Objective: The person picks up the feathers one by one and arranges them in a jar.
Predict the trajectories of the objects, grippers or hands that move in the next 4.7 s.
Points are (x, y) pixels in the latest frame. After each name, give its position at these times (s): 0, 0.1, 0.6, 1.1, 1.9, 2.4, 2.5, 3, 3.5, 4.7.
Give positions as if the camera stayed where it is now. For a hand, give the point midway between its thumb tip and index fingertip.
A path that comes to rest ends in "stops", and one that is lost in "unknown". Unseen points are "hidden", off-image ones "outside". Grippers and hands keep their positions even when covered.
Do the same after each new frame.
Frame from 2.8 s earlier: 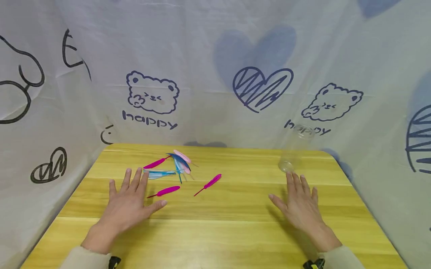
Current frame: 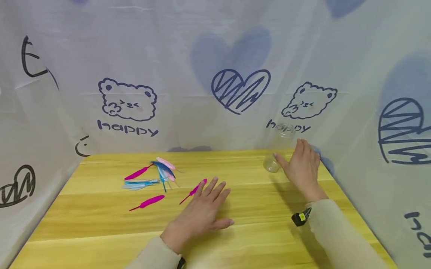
clear plastic jar: (279, 148) (279, 148) (277, 148) (275, 158) (251, 177) (237, 191) (235, 194) (228, 197) (232, 198) (232, 197)
left hand: (229, 201) (232, 201) (233, 203) (237, 206) (235, 199) (227, 198) (225, 199) (223, 202) (217, 204) (168, 199)
right hand: (282, 147) (283, 142) (278, 136) (274, 143) (250, 166) (236, 181) (233, 184) (226, 189) (227, 188) (231, 187)

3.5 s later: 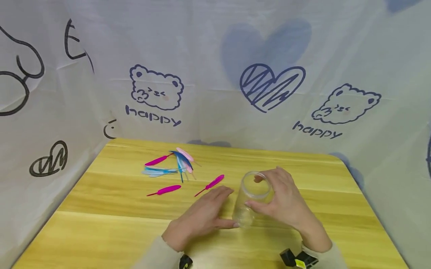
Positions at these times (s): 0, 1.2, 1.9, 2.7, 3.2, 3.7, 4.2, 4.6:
magenta feather: (167, 190) hidden (170, 189) (176, 188) (176, 190) (174, 190) (173, 195) (173, 195)
left hand: (233, 202) (185, 191) (175, 199) (171, 187) stops

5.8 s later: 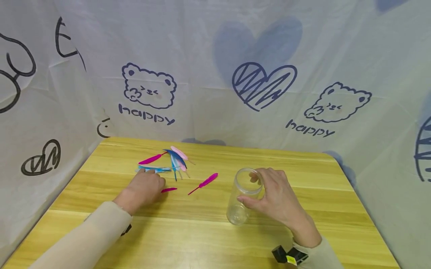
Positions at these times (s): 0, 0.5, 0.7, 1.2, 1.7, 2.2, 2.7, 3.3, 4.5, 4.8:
magenta feather: (165, 191) (179, 180) (183, 178) (197, 165) (213, 155) (243, 153) (255, 170) (250, 174) (240, 206) (240, 206)
left hand: (162, 187) (177, 177) (180, 175) (190, 165) (208, 155) (234, 153) (246, 167) (243, 172) (236, 167) (213, 161)

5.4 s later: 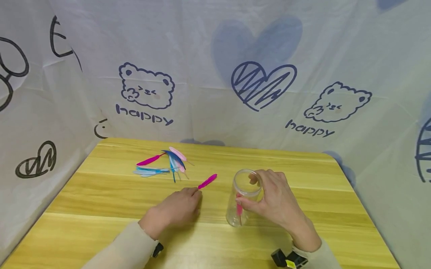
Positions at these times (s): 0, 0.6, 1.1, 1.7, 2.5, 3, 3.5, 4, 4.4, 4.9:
magenta feather: (205, 183) (198, 182) (195, 187) (196, 186) (195, 191) (197, 188) (206, 169) (210, 159) (221, 156) (252, 157)
left hand: (199, 198) (185, 203) (182, 186) (189, 182) (190, 185) (190, 181) (201, 170) (206, 163) (216, 158) (243, 156)

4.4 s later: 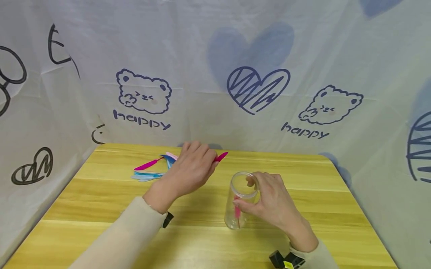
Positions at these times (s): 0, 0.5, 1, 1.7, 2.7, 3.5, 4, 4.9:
magenta feather: (218, 158) (248, 159) (258, 168) (249, 174) (241, 203) stops
left hand: (213, 161) (239, 158) (246, 169) (238, 171) (235, 175) (191, 157) (162, 163) (185, 184)

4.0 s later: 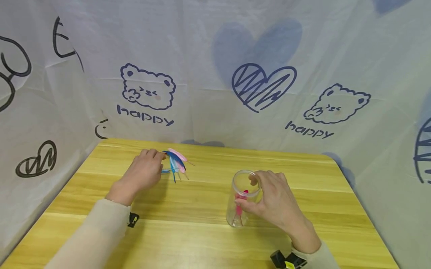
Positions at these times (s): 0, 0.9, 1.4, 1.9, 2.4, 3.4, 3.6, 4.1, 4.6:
dark blue feather: (178, 159) (178, 159) (192, 163) (198, 181) (198, 180) (209, 192) stops
light pink feather: (182, 170) (182, 170) (188, 174) (183, 187) hidden hidden hidden hidden hidden
left hand: (164, 160) (187, 181) (188, 189) (178, 187) (188, 184) (194, 186) (196, 184) stops

